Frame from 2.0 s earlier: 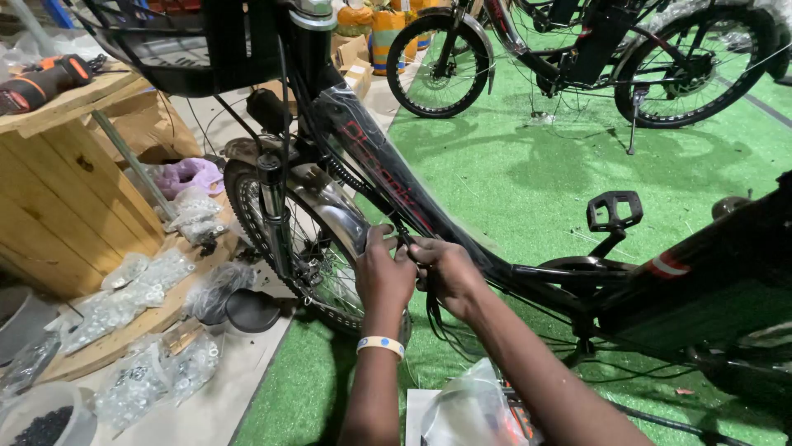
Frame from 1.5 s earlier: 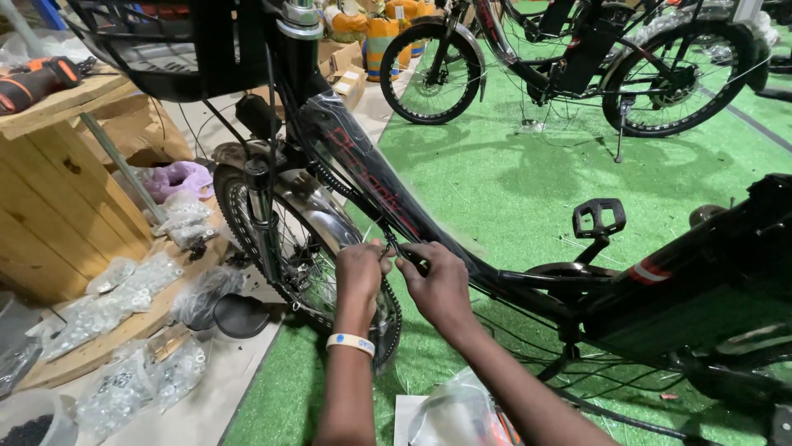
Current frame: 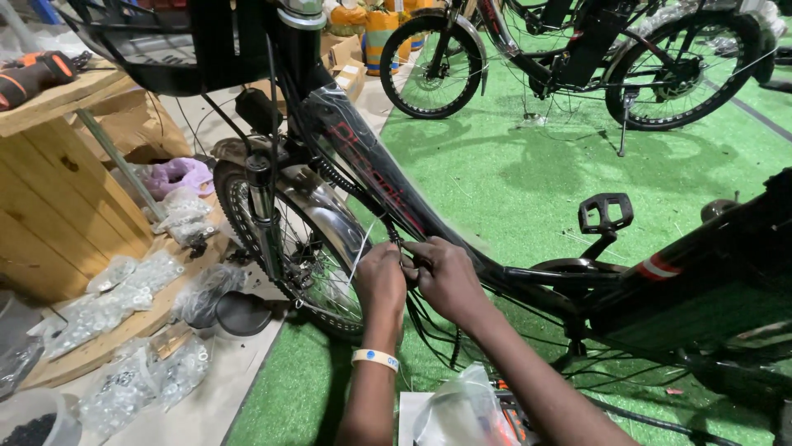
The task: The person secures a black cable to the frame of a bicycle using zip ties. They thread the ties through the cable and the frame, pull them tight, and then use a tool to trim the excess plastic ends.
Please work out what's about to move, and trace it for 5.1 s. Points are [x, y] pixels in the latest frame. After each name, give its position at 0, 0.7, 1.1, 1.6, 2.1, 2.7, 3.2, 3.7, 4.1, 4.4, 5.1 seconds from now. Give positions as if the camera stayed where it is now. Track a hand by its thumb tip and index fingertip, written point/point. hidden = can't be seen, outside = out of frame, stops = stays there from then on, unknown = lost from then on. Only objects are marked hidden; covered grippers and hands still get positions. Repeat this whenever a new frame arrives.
bundle of black cables: [418, 313] [413, 310] [420, 308] [402, 257] [420, 310] [418, 310] [421, 310] [418, 311] [424, 301] [412, 261] [426, 302]
left hand: [391, 252]/[406, 249] [388, 255]/[392, 243] [390, 255]/[390, 247] [377, 246]/[399, 256] [384, 247]/[393, 252] [388, 245]/[389, 243] [392, 254]/[395, 245] [390, 259]/[395, 248] [388, 260]/[393, 254] [370, 246]/[392, 254] [394, 260]/[403, 260]
right hand: [425, 268]/[403, 245] [403, 261]/[400, 249] [400, 259]/[397, 250] [402, 259]/[399, 240] [413, 247]/[397, 236] [405, 247]/[403, 240] [409, 249]/[410, 244] [417, 265]/[406, 251] [403, 263]/[399, 256] stops

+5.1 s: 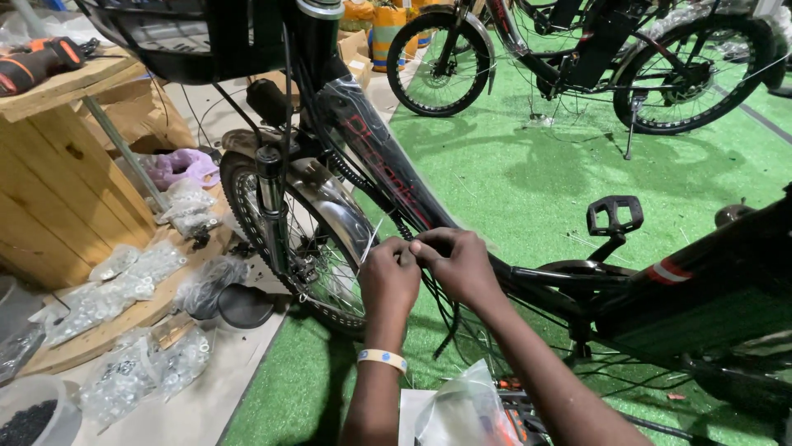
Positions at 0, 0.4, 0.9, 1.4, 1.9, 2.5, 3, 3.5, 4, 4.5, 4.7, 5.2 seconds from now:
black spiral cable wrap: [407, 237] [411, 243] [402, 241] [408, 250] [406, 239] [409, 244] [416, 248] [414, 249] [422, 245] [419, 243] [418, 241] [414, 252]
bundle of black cables: [438, 297] [441, 301] [438, 312] [433, 323] [419, 318] [429, 312] [450, 311] [437, 266] [449, 306] [438, 307] stops
left hand: [406, 255]/[415, 256] [405, 248]/[398, 244] [413, 242]/[412, 242] [403, 263]/[403, 247] [401, 248]/[401, 249] [405, 263]/[411, 254] [406, 254]/[406, 246] [402, 249]/[409, 248] [406, 250]/[419, 256] [417, 247]/[415, 247] [419, 248]/[426, 253] [403, 255]/[411, 241]
right hand: [417, 253]/[415, 244] [439, 248]/[424, 237] [435, 250]/[425, 238] [422, 266]/[415, 249] [416, 267]/[411, 253] [414, 267]/[408, 252] [430, 260]/[417, 246] [425, 256]/[422, 244] [424, 248]/[420, 243] [437, 261]/[429, 244] [449, 263]/[429, 254] [446, 276]/[419, 253]

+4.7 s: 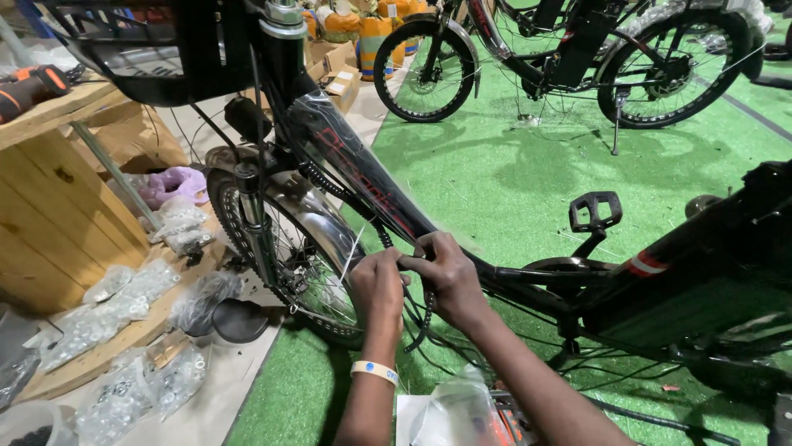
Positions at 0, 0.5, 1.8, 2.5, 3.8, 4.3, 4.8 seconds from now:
bundle of black cables: [416, 315] [418, 312] [421, 319] [416, 313] [414, 311] [403, 276] [419, 311]
left hand: [390, 255]/[399, 259] [377, 262]/[385, 247] [387, 262]/[389, 268] [395, 266]/[389, 262] [378, 265]/[379, 265] [368, 256]/[391, 260] [391, 254]/[401, 259]
right hand: [423, 268]/[401, 260] [420, 280]/[393, 259] [403, 281]/[394, 255] [402, 261]/[395, 254] [389, 267]/[387, 264] [404, 268]/[395, 253] [407, 264]/[400, 250]

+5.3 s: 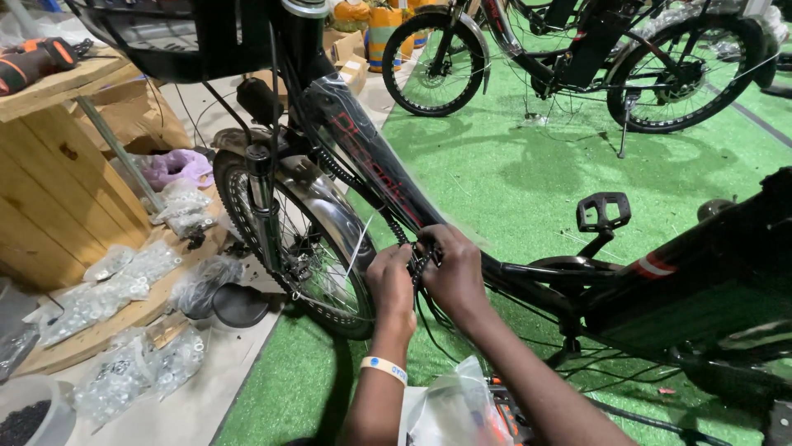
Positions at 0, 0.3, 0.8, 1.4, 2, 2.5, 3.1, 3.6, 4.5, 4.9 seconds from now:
black spiral cable wrap: [413, 254] [412, 249] [405, 250] [404, 254] [400, 251] [418, 252] [406, 259] [393, 252] [401, 250] [407, 251]
bundle of black cables: [426, 307] [431, 315] [424, 312] [421, 314] [421, 306] [440, 317] [430, 315] [422, 323] [419, 314] [433, 311]
left hand: [404, 247]/[405, 247] [410, 247]/[413, 256] [398, 252]/[401, 242] [398, 265]/[403, 252] [386, 255]/[398, 262] [382, 255]/[388, 249] [399, 256]/[400, 255] [404, 260]/[402, 256] [392, 261]/[399, 251] [397, 263]/[398, 264]
right hand: [421, 249]/[417, 237] [441, 255]/[418, 232] [425, 269]/[411, 247] [414, 264]/[413, 259] [406, 263]/[410, 254] [415, 255]/[416, 243] [424, 250]/[431, 259] [411, 260]/[410, 255] [404, 264]/[410, 261] [412, 266]/[409, 261]

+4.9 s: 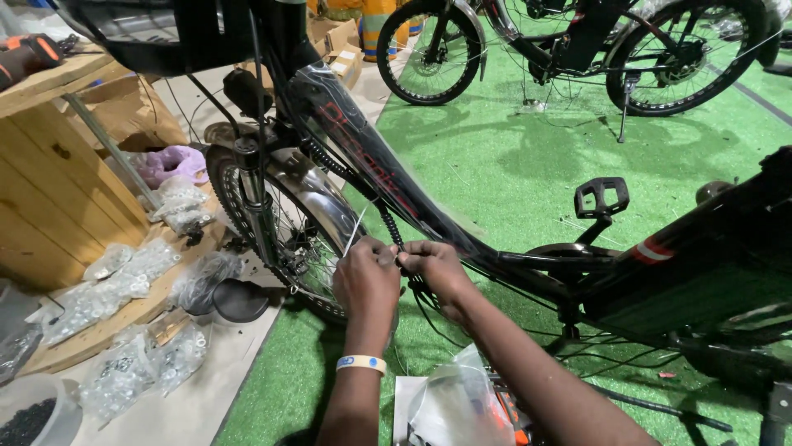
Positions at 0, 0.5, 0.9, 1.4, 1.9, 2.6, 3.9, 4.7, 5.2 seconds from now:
bundle of black cables: [424, 300] [424, 296] [431, 303] [431, 310] [418, 295] [420, 270] [434, 299] [430, 303] [428, 310]
left hand: [387, 252]/[389, 254] [396, 245]/[408, 247] [410, 243]/[407, 243] [398, 253]/[395, 246] [383, 259]/[397, 249] [397, 247]/[406, 249] [398, 238]/[400, 245] [401, 242]/[406, 248] [402, 251]/[398, 250]
right hand: [403, 255]/[400, 251] [407, 252]/[401, 237] [422, 249]/[423, 244] [421, 256]/[416, 262] [405, 251]/[412, 244] [410, 243]/[407, 243] [414, 238]/[411, 236] [416, 237]/[416, 231] [437, 238]/[429, 229]

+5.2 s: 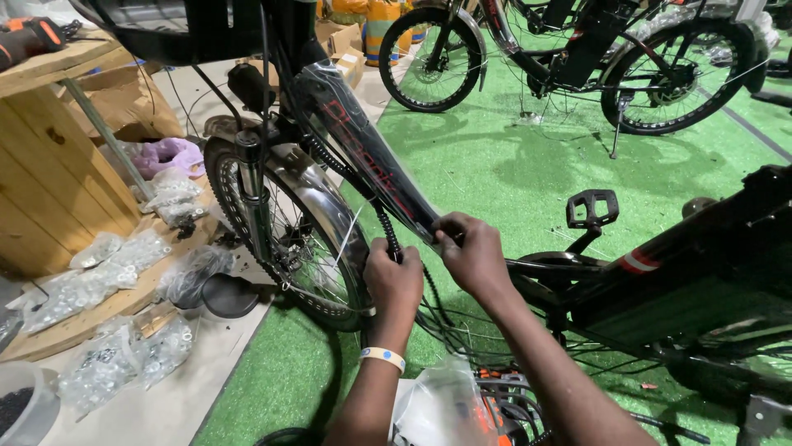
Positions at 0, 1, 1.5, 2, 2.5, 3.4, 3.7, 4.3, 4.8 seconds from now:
bundle of black cables: [429, 310] [425, 300] [424, 303] [430, 298] [431, 297] [429, 312] [424, 314] [413, 302] [426, 308]
left hand: [407, 250]/[402, 250] [387, 254]/[393, 241] [392, 259]/[397, 248] [387, 244]/[395, 254] [399, 254]/[403, 256] [408, 255]/[399, 258] [401, 254]/[403, 248] [392, 262]/[405, 244] [394, 261]/[399, 245]
right hand: [441, 239]/[434, 230] [411, 249]/[411, 245] [411, 260]/[409, 252] [405, 258]/[408, 258] [417, 257]/[408, 240] [426, 261]/[429, 268] [423, 253]/[439, 246] [412, 267]/[404, 260] [407, 274]/[405, 263]

